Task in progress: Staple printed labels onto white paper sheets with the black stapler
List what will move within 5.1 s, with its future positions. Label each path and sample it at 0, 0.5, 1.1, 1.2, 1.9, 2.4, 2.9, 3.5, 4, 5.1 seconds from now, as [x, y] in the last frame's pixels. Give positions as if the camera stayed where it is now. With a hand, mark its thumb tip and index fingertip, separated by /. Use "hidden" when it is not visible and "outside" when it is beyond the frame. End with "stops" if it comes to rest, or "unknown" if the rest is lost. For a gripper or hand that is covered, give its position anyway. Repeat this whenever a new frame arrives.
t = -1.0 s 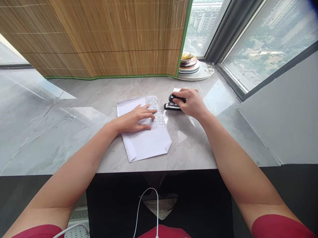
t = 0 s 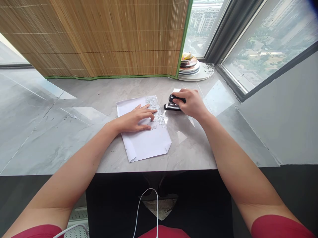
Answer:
black stapler with orange button: [174, 103] [174, 103] [174, 103] [174, 103] [146, 107] [176, 117] [187, 125] [187, 125] [187, 125] [156, 118]
left hand: [151, 129]/[153, 124] [149, 124]/[150, 124] [151, 123]/[154, 114] [151, 124]/[154, 113] [117, 90]/[119, 100] [119, 92]/[120, 102] [122, 92]/[122, 101] [26, 90]/[57, 103] [4, 100]/[49, 105] [136, 111]/[138, 111]
right hand: [173, 99]/[170, 99] [172, 99]/[170, 99] [172, 101]/[170, 99] [172, 104]/[171, 101] [147, 112]/[149, 111] [174, 124]/[176, 124] [182, 97]/[186, 92] [125, 100]/[134, 91] [104, 102]/[115, 91] [149, 106]/[152, 106]

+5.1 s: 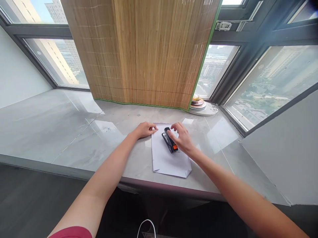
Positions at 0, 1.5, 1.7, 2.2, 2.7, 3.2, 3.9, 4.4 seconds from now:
black stapler with orange button: [170, 140] [172, 132] stops
right hand: [169, 129]/[171, 129] [176, 129]/[173, 125] [181, 124]/[179, 126] [182, 127]/[180, 129] [185, 131]/[179, 128] stops

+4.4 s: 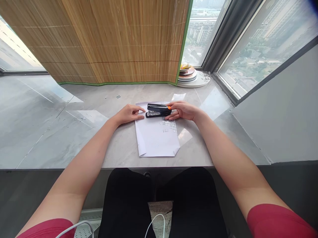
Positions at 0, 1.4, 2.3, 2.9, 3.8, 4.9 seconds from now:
left hand: [144, 118]/[145, 113] [144, 117]/[145, 114] [144, 117]/[145, 114] [144, 117]/[145, 114] [144, 118]/[144, 102] [144, 111]/[139, 110]
right hand: [170, 109]/[166, 106] [169, 109]/[165, 106] [169, 109]/[165, 106] [168, 108]/[165, 106] [166, 108]/[165, 107] [159, 106]/[158, 103]

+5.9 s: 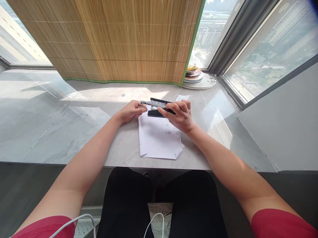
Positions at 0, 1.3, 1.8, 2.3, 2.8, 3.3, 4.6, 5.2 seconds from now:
black stapler with orange button: [162, 108] [157, 112] [160, 113] [160, 113] [161, 110] stops
left hand: [149, 111]/[144, 111] [143, 110]/[144, 119] [126, 99]/[126, 96] [126, 101]/[127, 98] [137, 99]/[137, 104] [148, 111]/[149, 111] [148, 106]/[147, 106] [149, 109]/[150, 105]
right hand: [163, 111]/[158, 108] [160, 111]/[156, 111] [198, 103]/[195, 102] [174, 102]/[170, 99] [163, 115]/[160, 109] stops

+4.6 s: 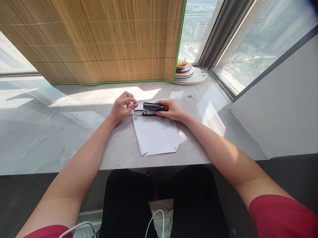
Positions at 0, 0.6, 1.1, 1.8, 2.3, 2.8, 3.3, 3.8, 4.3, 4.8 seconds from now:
black stapler with orange button: [155, 109] [155, 109] [155, 109] [155, 108] [158, 105] [161, 103] [154, 106] [154, 105] [167, 96] [170, 104]
white paper sheets with printed labels: [156, 129] [156, 129] [156, 129] [156, 129] [156, 129] [156, 129] [156, 129] [156, 129] [156, 129] [141, 124]
left hand: [139, 106]/[139, 105] [140, 108]/[141, 105] [142, 112]/[143, 110] [142, 113]/[142, 110] [142, 110]/[141, 107] [140, 108]/[139, 104] [145, 112]/[143, 108] [144, 110]/[142, 107] [146, 114]/[149, 106] [142, 114]/[146, 109]
right hand: [156, 113]/[153, 107] [156, 113]/[153, 107] [156, 113]/[153, 107] [156, 113]/[154, 107] [158, 108]/[157, 103] [161, 105]/[159, 100] [155, 109]/[153, 104] [154, 108]/[152, 103] [166, 98]/[167, 92] [171, 104]/[167, 97]

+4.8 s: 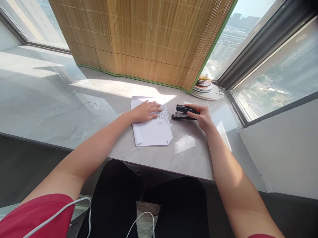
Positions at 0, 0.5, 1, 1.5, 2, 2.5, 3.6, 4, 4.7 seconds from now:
black stapler with orange button: [185, 112] [180, 117] [178, 118] [175, 121] [173, 120] [171, 120] [166, 121] [179, 115] [180, 112]
left hand: [156, 114]/[160, 111] [160, 123]/[167, 116] [161, 129]/[170, 115] [158, 123]/[163, 122] [159, 125]/[164, 124] [158, 126]/[163, 124] [159, 126]/[160, 124] stops
right hand: [186, 112]/[184, 105] [182, 119]/[180, 111] [178, 120]/[174, 112] [173, 121]/[166, 115] [172, 120]/[163, 113] [171, 121]/[162, 114] [167, 122]/[158, 117] [179, 115]/[172, 109] [180, 111]/[176, 105]

